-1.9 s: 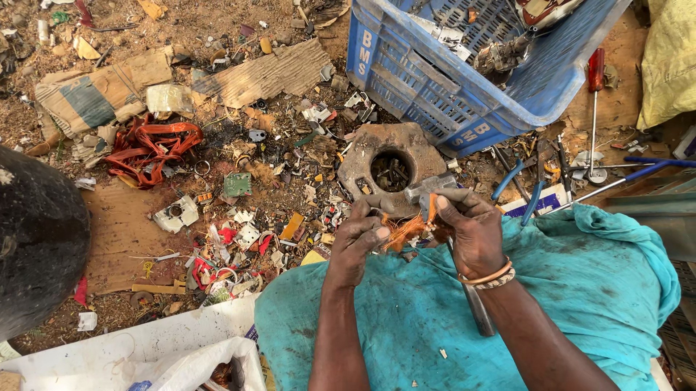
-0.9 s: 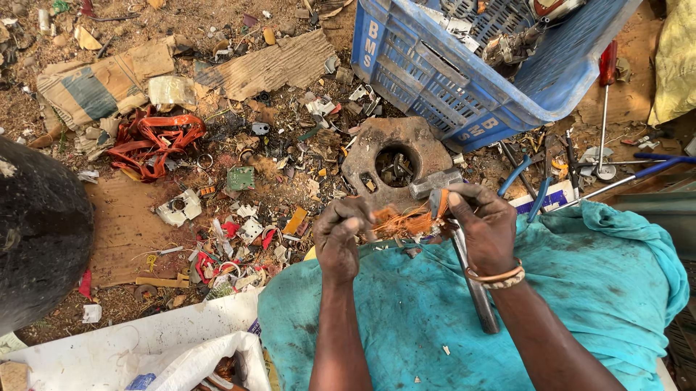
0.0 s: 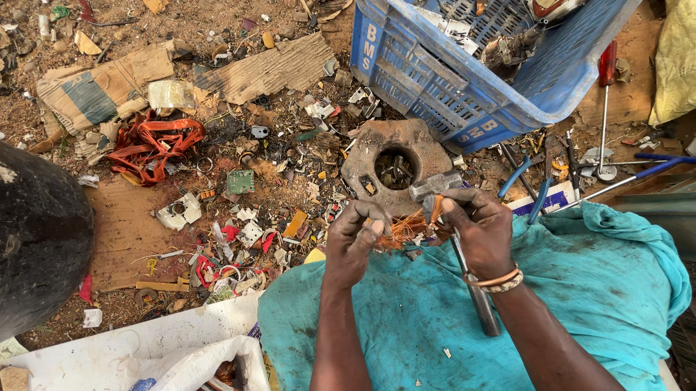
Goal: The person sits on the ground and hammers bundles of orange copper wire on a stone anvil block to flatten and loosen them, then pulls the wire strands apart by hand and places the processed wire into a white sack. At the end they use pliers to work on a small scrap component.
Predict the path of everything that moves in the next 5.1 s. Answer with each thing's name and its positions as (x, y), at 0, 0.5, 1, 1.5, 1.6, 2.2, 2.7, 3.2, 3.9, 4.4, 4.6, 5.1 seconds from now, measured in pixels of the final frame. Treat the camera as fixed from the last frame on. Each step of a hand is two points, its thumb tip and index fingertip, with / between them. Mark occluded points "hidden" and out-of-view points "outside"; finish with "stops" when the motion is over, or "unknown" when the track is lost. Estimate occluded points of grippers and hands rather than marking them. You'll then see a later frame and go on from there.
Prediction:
orange copper wire bundle: (407, 228) (401, 231) (405, 231) (402, 232) (403, 229) (407, 230) (412, 233) (414, 234) (417, 236) (413, 241) (415, 240) (406, 237)
small grey metal core piece: (432, 207) (419, 220) (409, 214) (407, 213) (408, 213) (416, 208) (412, 217) (418, 220) (418, 225) (422, 228) (418, 226) (432, 221)
left hand: (374, 224)/(377, 222) (413, 232)/(412, 218) (414, 230)/(405, 205) (401, 217)/(402, 206) (401, 214)/(404, 207) (412, 221)/(406, 210) (404, 220)/(401, 206) (410, 222)/(409, 208) (409, 218)/(405, 210) (414, 225)/(413, 213) (414, 222)/(414, 215) (401, 208)/(383, 199)
right hand: (444, 207)/(442, 198) (434, 213)/(428, 203) (427, 214)/(423, 208) (413, 220)/(413, 205) (415, 217)/(415, 206) (422, 219)/(422, 201) (415, 231)/(417, 207) (421, 232)/(425, 214) (420, 240)/(427, 224) (425, 239)/(429, 223) (426, 237)/(429, 225) (440, 228)/(439, 207)

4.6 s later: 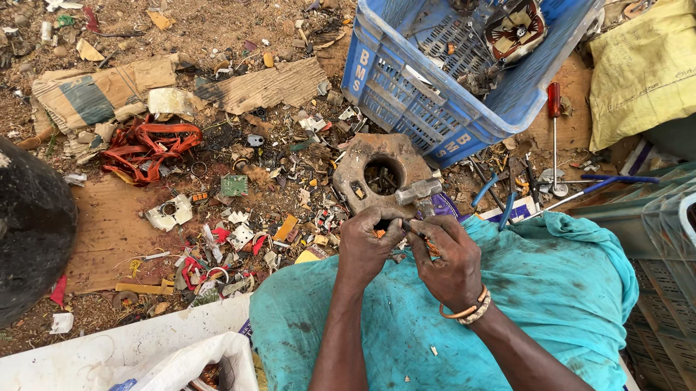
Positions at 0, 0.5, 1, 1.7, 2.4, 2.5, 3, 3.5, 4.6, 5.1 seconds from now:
orange copper wire bundle: (402, 238) (394, 236) (404, 248) (404, 239) (391, 236) (397, 234) (372, 216) (356, 194) (425, 225) hidden
small grey metal core piece: (405, 225) (416, 223) (419, 226) (437, 220) (411, 229) (425, 211) hidden hidden hidden hidden
left hand: (400, 221)/(401, 215) (390, 207)/(373, 200) (412, 234)/(411, 224) (402, 219)/(402, 214) (407, 234)/(396, 215) (404, 236)/(396, 215) (353, 202)/(353, 192) (343, 192)/(339, 178) (382, 214)/(368, 190) (341, 297)/(341, 313)
right hand: (412, 234)/(415, 221) (423, 228)/(422, 210) (420, 237)/(419, 223) (441, 212)/(445, 203) (417, 223)/(412, 219) (433, 208)/(428, 203) (484, 170)/(466, 178) (402, 173)/(387, 144) (427, 190)/(410, 191) (455, 244)/(416, 249)

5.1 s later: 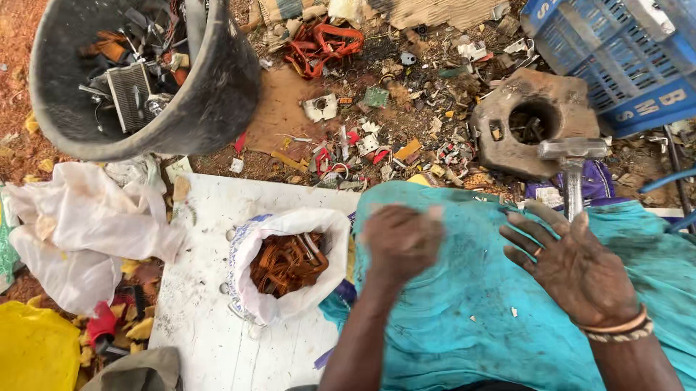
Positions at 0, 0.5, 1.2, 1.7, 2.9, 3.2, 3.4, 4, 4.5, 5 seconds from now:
scrap electric motor with metal frame: outside outside outside outside (491, 125) (503, 130) (512, 128) (508, 141) (499, 135) (501, 164)
left hand: (434, 220)/(428, 234) (297, 253)/(284, 231) (344, 191)/(337, 177) outside (439, 116)/(445, 111) (464, 150)/(460, 134) (477, 163)/(472, 124) (469, 167)/(472, 140) (475, 171)/(479, 142) (488, 180)/(493, 150)
right hand: (584, 222)/(531, 212) (581, 253)/(540, 236) (562, 207)/(552, 212) (529, 197)/(521, 218) (570, 157)/(570, 137) (520, 133)/(542, 115) (522, 140)/(539, 126) (521, 148)/(548, 139) (504, 173)/(523, 141) (496, 214)/(492, 197)

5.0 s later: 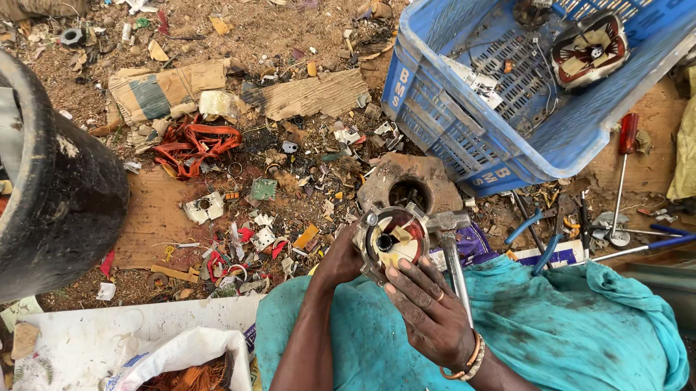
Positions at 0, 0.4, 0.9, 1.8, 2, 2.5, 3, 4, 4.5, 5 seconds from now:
steel hammer: (459, 285) (459, 285) (458, 288) (496, 282) (517, 267) (471, 220) (493, 207) (441, 224) stops
scrap electric motor with metal frame: (395, 241) (392, 246) (378, 202) (407, 199) (415, 192) (409, 197) (413, 195) (406, 196) stops
left hand: (389, 253)/(387, 224) (383, 251)/(383, 222) (356, 232)/(349, 209) (380, 225)/(371, 195) (392, 222)/(377, 195) (382, 225)/(377, 198) (374, 220)/(377, 198) (377, 216)/(377, 198) (381, 213)/(378, 196) (381, 211)/(379, 202)
right hand: (399, 299)/(389, 288) (431, 316)/(427, 308) (453, 284)/(468, 262) (492, 287)/(481, 278) (505, 281)/(501, 267) (467, 246)/(483, 220) (484, 237)/(507, 206) (444, 252)/(456, 218) (450, 254)/(458, 220) (443, 252)/(452, 221)

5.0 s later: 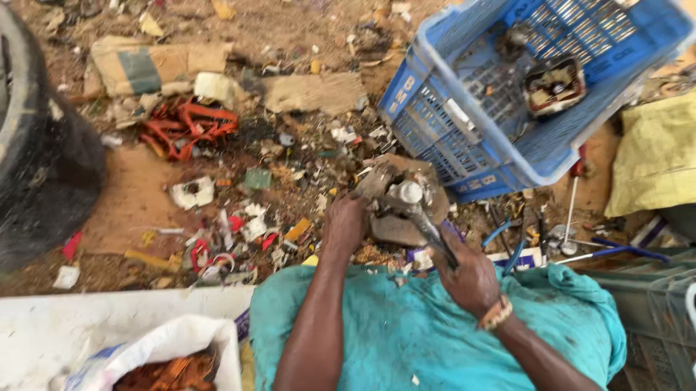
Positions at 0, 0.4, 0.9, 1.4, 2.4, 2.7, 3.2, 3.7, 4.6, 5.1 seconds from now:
steel hammer: (428, 226) (447, 215) (471, 220) (483, 212) (445, 283) (442, 290) (438, 289) (439, 288) (433, 290) (443, 286)
scrap electric motor with metal frame: (394, 195) (400, 197) (407, 194) (404, 195) (408, 195) (408, 195) (408, 195) (408, 195) (412, 173) (372, 204)
small metal motor end bracket: hidden hidden hidden hidden (349, 218) (312, 236) (343, 222) hidden hidden hidden
left hand: (368, 211)/(367, 201) (369, 215)/(369, 201) (364, 212)/(366, 201) (364, 216)/(365, 200) (348, 219)/(342, 207) (330, 239)/(317, 225) (350, 231)/(337, 222) unknown
right hand: (429, 250)/(439, 221) (447, 238)/(458, 216) (456, 242)/(471, 220) (458, 248)/(482, 215) (447, 275)/(434, 272) (441, 275)/(429, 272) (436, 279)/(425, 274) (440, 277)/(426, 271) (423, 287)/(405, 279) (431, 279)/(421, 276)

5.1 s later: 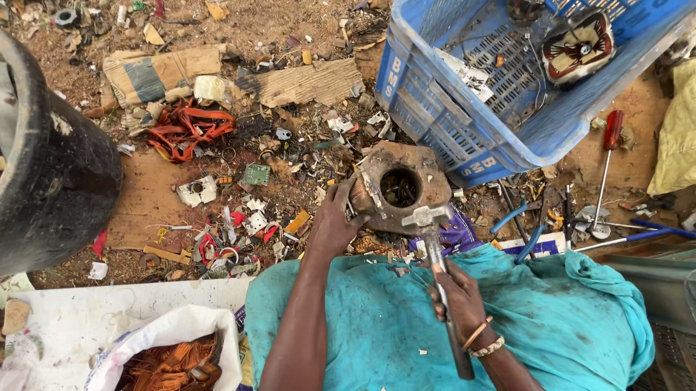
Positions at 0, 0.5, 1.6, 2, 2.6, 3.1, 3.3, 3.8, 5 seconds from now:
steel hammer: (442, 278) (400, 212) (427, 185) (425, 192) (452, 236) (455, 252) stops
small dark scrap fragment: hidden hidden hidden hidden (425, 325) (424, 327) (427, 328) (460, 292) hidden
left hand: (369, 220)/(352, 177) (374, 223)/(359, 183) (382, 217)/(362, 172) (378, 219)/(362, 174) (380, 224)/(357, 171) (384, 221)/(356, 171) (383, 221)/(356, 171) (393, 207)/(368, 160) (397, 208)/(371, 156)
right hand: (436, 270)/(428, 266) (425, 229)/(436, 199) (453, 225)/(473, 185) (450, 218)/(463, 186) (463, 237)/(460, 247) (441, 318)/(436, 312) (431, 333)/(433, 324) (481, 278)/(463, 274) (429, 262)/(430, 258)

